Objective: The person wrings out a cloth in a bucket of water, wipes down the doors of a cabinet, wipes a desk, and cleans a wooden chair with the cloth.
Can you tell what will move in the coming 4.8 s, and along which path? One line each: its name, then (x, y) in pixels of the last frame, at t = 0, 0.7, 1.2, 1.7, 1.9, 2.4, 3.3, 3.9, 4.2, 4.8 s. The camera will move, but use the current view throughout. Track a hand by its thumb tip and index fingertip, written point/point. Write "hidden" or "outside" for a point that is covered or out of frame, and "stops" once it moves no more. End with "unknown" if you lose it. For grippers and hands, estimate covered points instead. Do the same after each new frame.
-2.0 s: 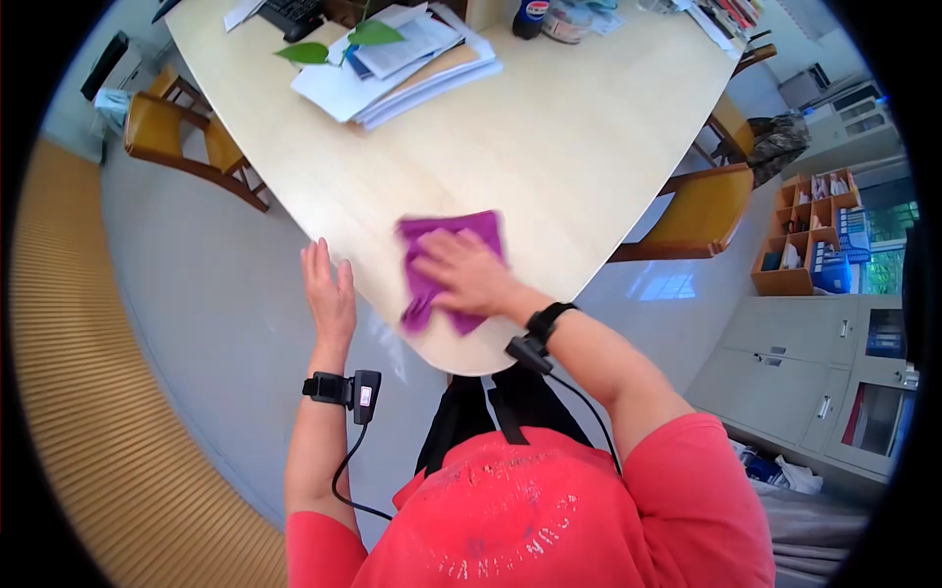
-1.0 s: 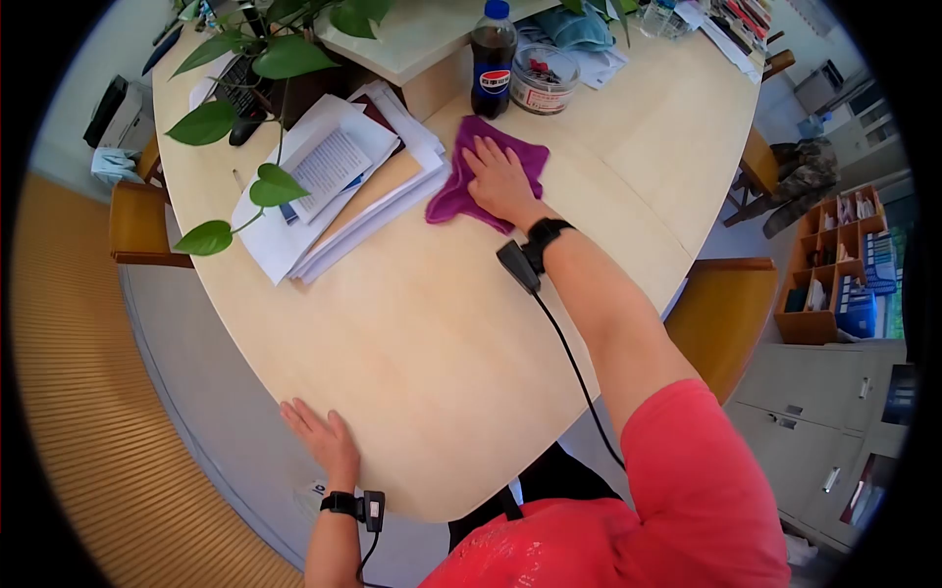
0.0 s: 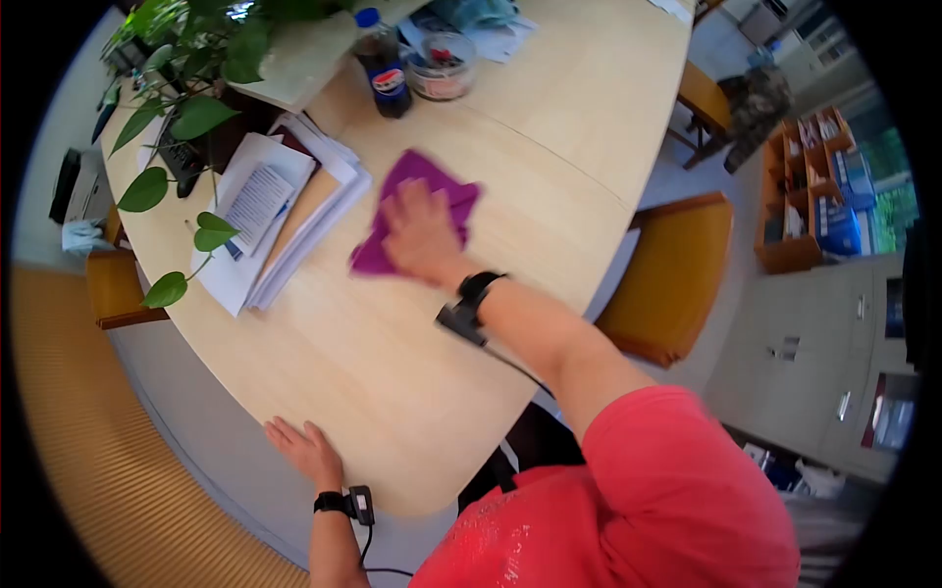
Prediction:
purple cloth: (417, 216) (489, 297) (448, 386) (497, 302) (544, 206) (606, 194) (572, 218) (661, 354) (701, 313) (746, 324)
wooden chair with yellow seat: (665, 279) (665, 279) (665, 279) (665, 279) (669, 269) (676, 263) (673, 271) (676, 298) (690, 322) (706, 332)
left hand: (305, 427)/(274, 419) (307, 420)/(276, 416) (392, 408)/(380, 383) (519, 316)/(518, 273) (565, 216)/(561, 179) (615, 218)/(620, 184) (581, 239)/(588, 206) (659, 346)/(658, 335) (704, 328)/(699, 304) (749, 343)/(748, 312)
right hand: (394, 239)/(398, 200) (463, 318)/(478, 275) (620, 362)/(636, 337) (689, 281)/(714, 261) (692, 290)/(722, 270) (694, 293)/(721, 266) (712, 283)/(724, 253) (719, 305)/(721, 282) (747, 343)/(730, 323) (766, 357)/(742, 332)

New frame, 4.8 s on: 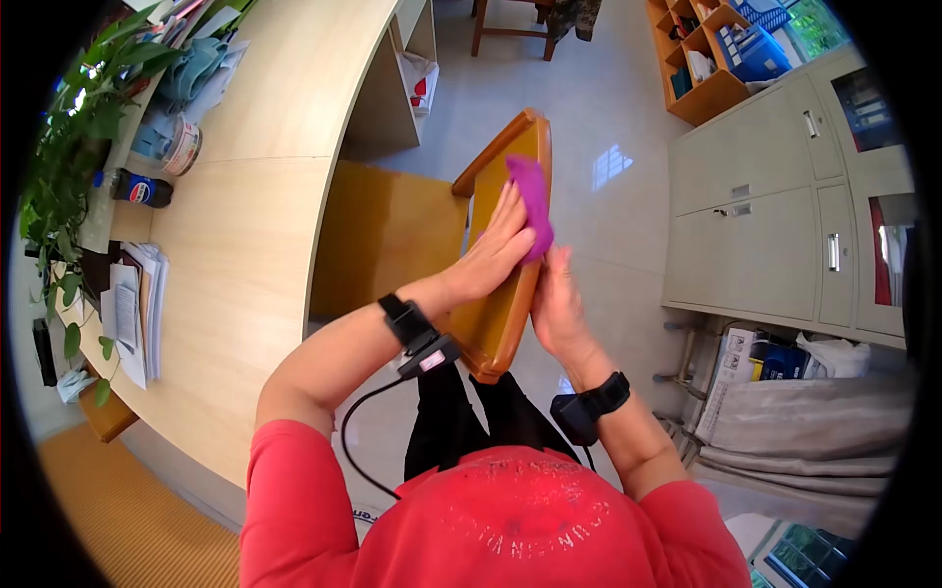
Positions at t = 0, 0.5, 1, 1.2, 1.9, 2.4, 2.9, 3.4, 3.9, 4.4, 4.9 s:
purple cloth: (530, 206) (504, 234) (549, 256) (527, 254) (398, 179) (452, 201) (493, 214) (427, 303) (426, 282) (368, 296) (452, 268)
wooden chair with yellow seat: (456, 247) (471, 245) (511, 242) (516, 244) (520, 245) (522, 248) (523, 256) (522, 262) (505, 266) (503, 264) (511, 252)
left hand: (533, 233)/(531, 186) (512, 260)/(521, 234) (560, 277)/(556, 242) (535, 266)/(530, 261) (418, 189)/(403, 173) (461, 220)/(457, 198) (504, 232)/(512, 214) (422, 320)/(434, 301) (442, 300)/(428, 277) (384, 298)/(358, 290) (457, 285)/(449, 258)
right hand: (573, 244)/(533, 219) (536, 246)/(543, 220) (599, 247)/(608, 216) (604, 248)/(614, 220) (611, 266)/(628, 248) (617, 277)/(631, 259) (621, 275)/(634, 256) (625, 268)/(637, 248) (627, 270)/(639, 243) (630, 266)/(641, 237) (633, 271)/(644, 246)

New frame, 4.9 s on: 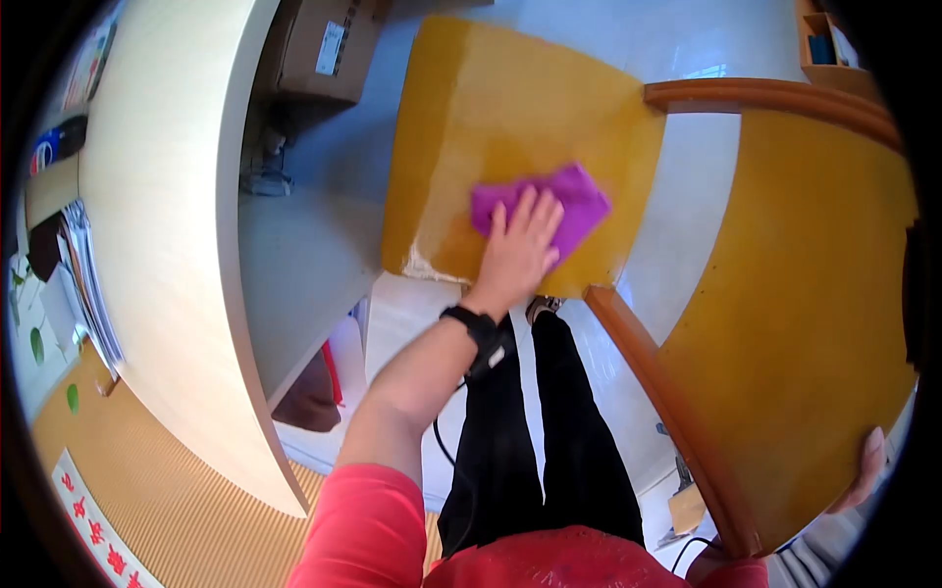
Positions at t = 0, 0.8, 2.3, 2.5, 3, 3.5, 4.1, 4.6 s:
purple cloth: (548, 209) (628, 199) (769, 109) (681, 94) hidden (697, 383) (697, 460) (740, 511)
wooden chair with yellow seat: (670, 228) (683, 254) (689, 249) (687, 238) (677, 257) (674, 260) (677, 258) (664, 241)
left hand: (552, 241)/(546, 192) (623, 230)/(645, 207) (806, 148)/(784, 121) (713, 82)/(702, 101) (895, 369)/(910, 309) (657, 457)/(718, 417) (639, 516)/(707, 495) (679, 539)/(740, 548)
right hand: (861, 452)/(879, 390) (872, 436)/(883, 377) (890, 434)/(884, 353) unknown

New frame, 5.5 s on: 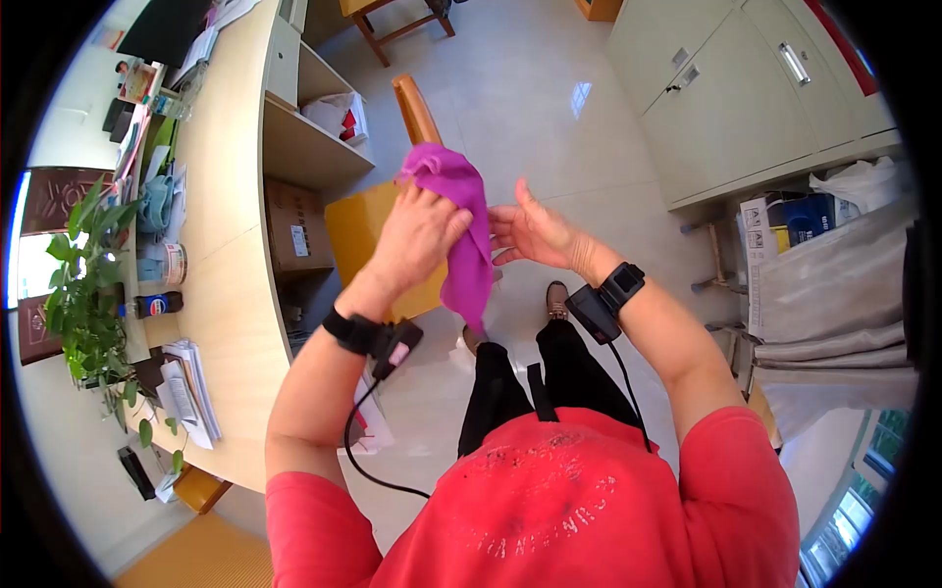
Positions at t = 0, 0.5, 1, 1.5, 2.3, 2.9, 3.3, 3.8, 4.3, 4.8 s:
purple cloth: (456, 220) (451, 108) (482, 169) (433, 136) (458, 208) (466, 246) (449, 187) (457, 203) (480, 284) (480, 306)
wooden chair with yellow seat: (405, 228) (405, 228) (405, 228) (405, 247) (394, 247) (395, 249) (389, 252) stops
left hand: (465, 215)/(463, 198) (475, 62)/(454, 65) (403, 143)/(395, 148) (475, 175)/(421, 145) (456, 189)/(416, 153) (453, 190)/(411, 157) (453, 190)/(408, 157) (453, 187)/(410, 158) (451, 185)/(413, 158) (435, 188)/(392, 163)
right hand: (524, 174)/(467, 215) (598, 137)/(547, 147) (495, 165)/(477, 159) (422, 146)/(424, 138) (453, 226)/(452, 216) (462, 240)/(460, 234) (444, 212)/(440, 204) (457, 200)/(455, 197) (476, 282)/(474, 286) (484, 300)/(480, 302)

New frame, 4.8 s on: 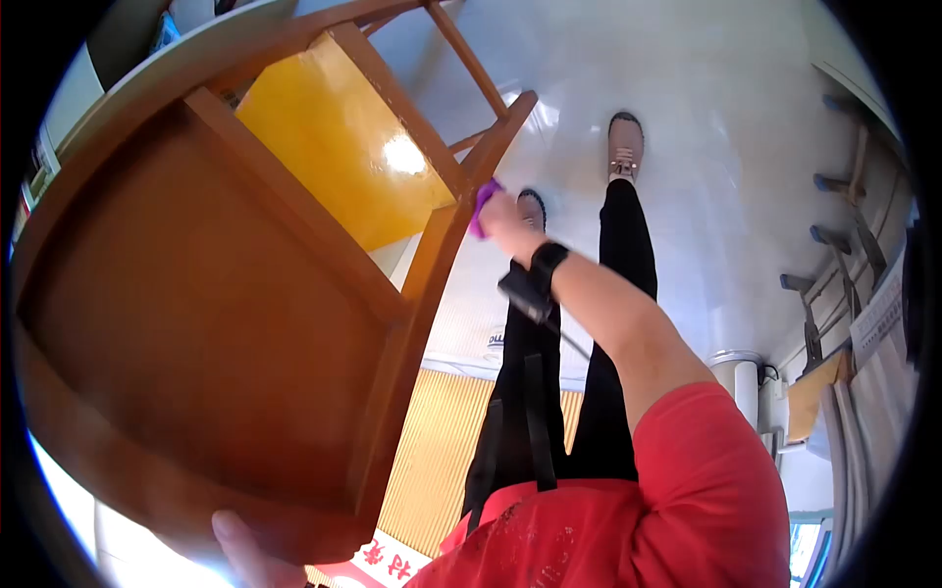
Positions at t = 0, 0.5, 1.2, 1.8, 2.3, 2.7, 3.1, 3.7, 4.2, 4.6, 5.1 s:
purple cloth: (484, 206) (479, 201) (405, 406) (40, 390) (136, 506) hidden hidden hidden (101, 103) (142, 116) (284, 130)
wooden chair with yellow seat: (294, 235) (290, 234) (152, 460) (169, 500) (201, 480) (169, 517) (106, 452) (141, 284) (196, 259) (303, 187) (303, 174)
left hand: (205, 521)/(137, 470) (218, 525)/(149, 472) (192, 528)/(132, 461) (170, 542)/(117, 458) (244, 556)/(116, 461) (252, 547)/(119, 472) (242, 532)/(134, 463) (231, 490)/(196, 476) (242, 495)/(222, 480) (282, 201)/(292, 317) (260, 120)/(275, 150)
right hand: (489, 196)/(484, 195) (460, 213)/(466, 211) (396, 400)/(406, 391) (85, 455)/(56, 358) (162, 531)/(96, 456) unknown

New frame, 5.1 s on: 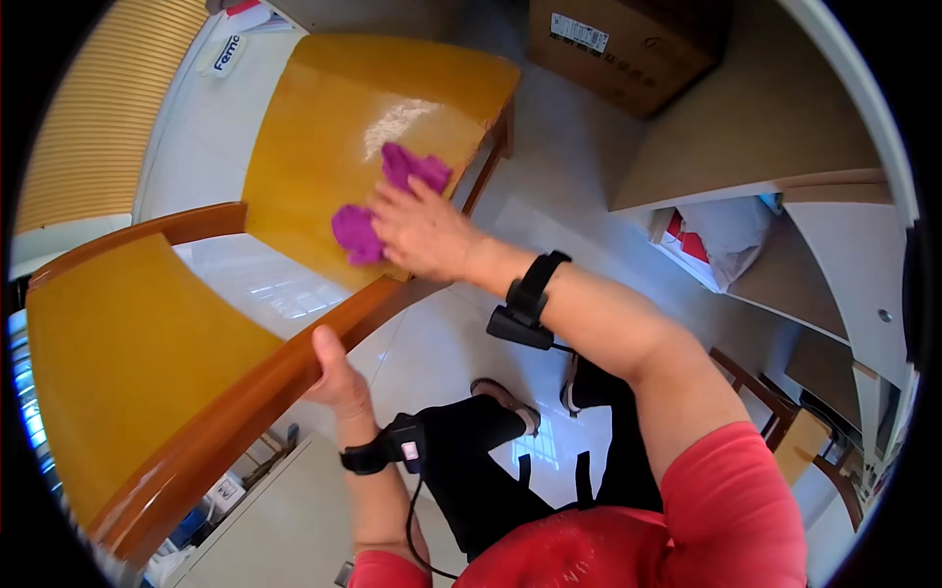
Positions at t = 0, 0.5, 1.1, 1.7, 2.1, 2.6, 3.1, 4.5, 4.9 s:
purple cloth: (387, 206) (537, 71) (518, 125) (489, 156) (496, 145) (459, 212) (505, 145) (496, 142) (495, 147)
wooden chair with yellow seat: (294, 243) (369, 238) (368, 214) (371, 220) (373, 233) (374, 234) (379, 217) (390, 223) (375, 232)
left hand: (316, 328)/(281, 325) (294, 333)/(256, 328) (263, 355)/(252, 327) (266, 343)/(257, 317) (278, 348)/(258, 318) (278, 339)/(261, 316) (280, 341)/(240, 321) (326, 298)/(310, 316) (289, 332)/(268, 318)
right hand: (395, 237)/(387, 219) (537, 68)/(543, 40) (506, 133)/(518, 113) (498, 159)/(499, 141) (500, 157)/(491, 148) (471, 200)/(469, 192) (517, 128)/(518, 115) (501, 137)/(497, 136) (502, 138)/(489, 131)

